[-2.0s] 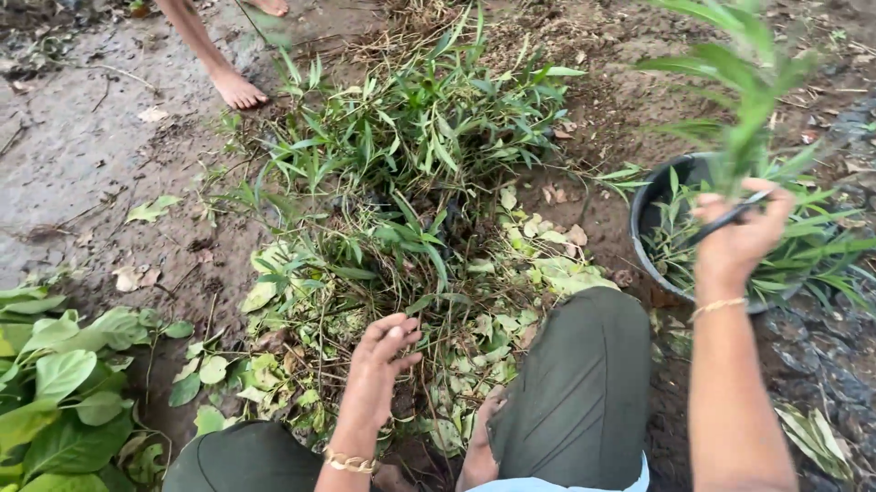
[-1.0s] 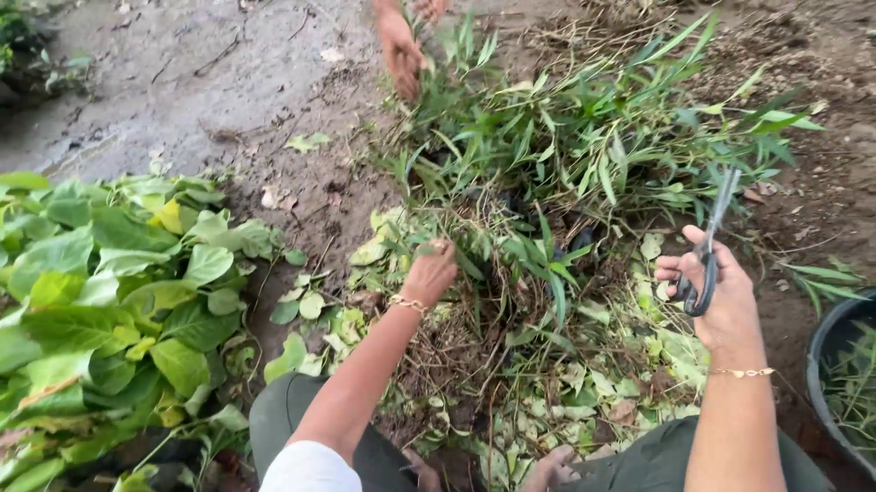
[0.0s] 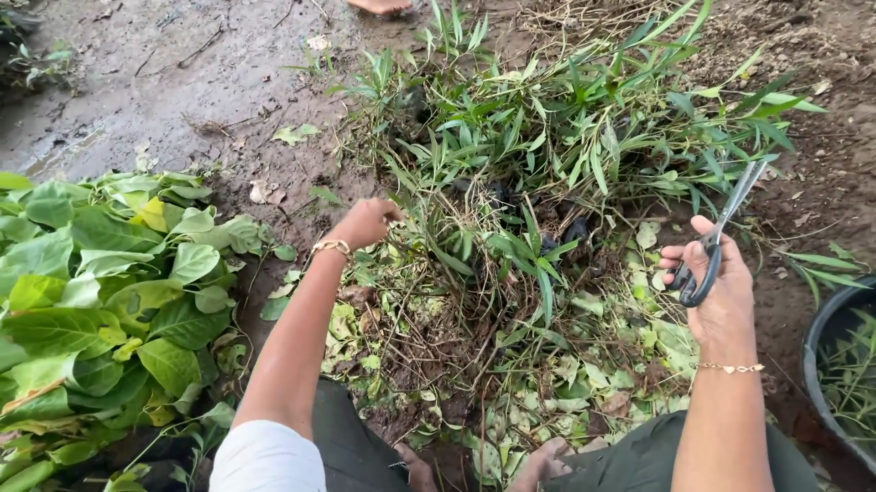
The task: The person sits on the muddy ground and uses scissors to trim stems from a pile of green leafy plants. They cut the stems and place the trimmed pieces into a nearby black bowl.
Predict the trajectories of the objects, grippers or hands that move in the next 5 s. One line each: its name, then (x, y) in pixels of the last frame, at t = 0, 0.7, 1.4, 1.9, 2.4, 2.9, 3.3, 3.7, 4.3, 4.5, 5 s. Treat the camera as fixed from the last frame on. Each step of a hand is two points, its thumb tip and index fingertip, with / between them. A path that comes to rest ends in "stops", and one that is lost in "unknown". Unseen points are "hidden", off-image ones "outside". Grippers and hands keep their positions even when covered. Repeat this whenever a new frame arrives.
black-handled scissors: (714, 239) (696, 245) (700, 232) (560, 293) (444, 386) (453, 363) (454, 360) (460, 363) (585, 261) (677, 243) (614, 335)
thin stem with a few narrow leaves: hidden hidden hidden (319, 259) (287, 299) (289, 299) (292, 299) (301, 295) (217, 343) (173, 345) (610, 255)
left hand: (372, 224)/(400, 219) (432, 241)/(429, 243) (440, 237)/(432, 227) (384, 302)/(386, 295) (368, 317)/(372, 318) (365, 307)/(365, 310) (370, 301)/(370, 306) (379, 307)/(379, 310) (299, 337)/(304, 330) (271, 357)/(277, 343) (534, 368)/(524, 335)
right hand: (694, 244)/(696, 223) (674, 250)/(678, 228) (682, 239)/(681, 220) (572, 285)/(536, 287) (448, 367)/(435, 398) (469, 338)/(440, 381) (475, 329)/(440, 374) (470, 333)/(451, 376) (620, 295)/(547, 266) (659, 248)/(644, 234) (583, 313)/(584, 282)

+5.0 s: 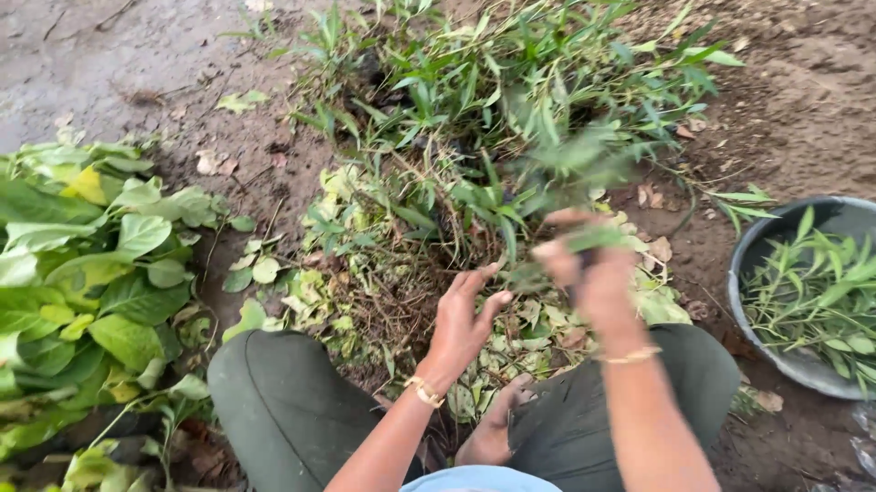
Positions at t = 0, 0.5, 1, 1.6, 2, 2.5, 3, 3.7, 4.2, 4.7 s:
black-handled scissors: (580, 260) (646, 240) (713, 220) (658, 234) (657, 231) (644, 226) (638, 216) (658, 217) (662, 215) (671, 229)
root clump with long green leaves: hidden hidden hidden hidden hidden hidden hidden (351, 172) (263, 484) hidden
left hand: (507, 296)/(497, 269) (433, 294)/(410, 298) (462, 339)/(463, 347) (402, 252)/(398, 279) (411, 261)/(394, 276) (508, 326)/(460, 308) (551, 309)/(488, 286) (325, 223)/(310, 214) outside/(257, 490) (220, 395)/(193, 408)
right hand: (552, 240)/(553, 213) (784, 261)/(787, 233) (685, 221)/(708, 212) (636, 235)/(655, 228) (637, 229)/(656, 224) (620, 230)/(641, 222) (610, 218)/(635, 211) (638, 223)/(655, 214) (641, 218)/(657, 211) (647, 230)/(668, 221)

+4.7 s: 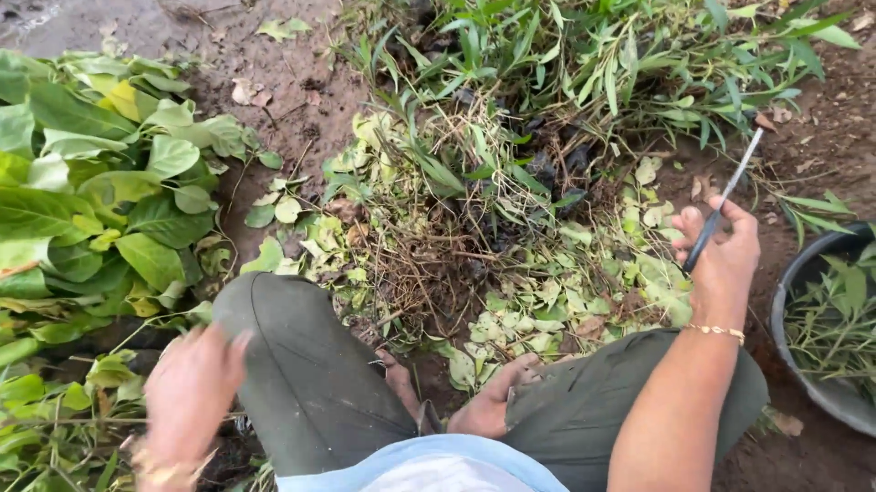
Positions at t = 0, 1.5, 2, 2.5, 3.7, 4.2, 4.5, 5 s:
black-handled scissors: (717, 210) (691, 212) (692, 201) (688, 205) (692, 204) (821, 228) (710, 227) (587, 227)
muddy clump of stalks and roots: hidden (291, 128) (211, 411) (213, 478) (213, 478) hidden hidden hidden
dark root ball with dry stalks: hidden hidden hidden hidden hidden (577, 16) (813, 125) hidden
left hand: (242, 341)/(216, 351) (182, 89)/(142, 79) (154, 466)/(173, 424) (199, 315)/(162, 303) unknown
right hand: (690, 210)/(714, 202) (666, 218)/(690, 204) (666, 211)/(691, 199) (660, 220)/(688, 203) (665, 215)/(693, 197) (776, 232)/(821, 214) unknown

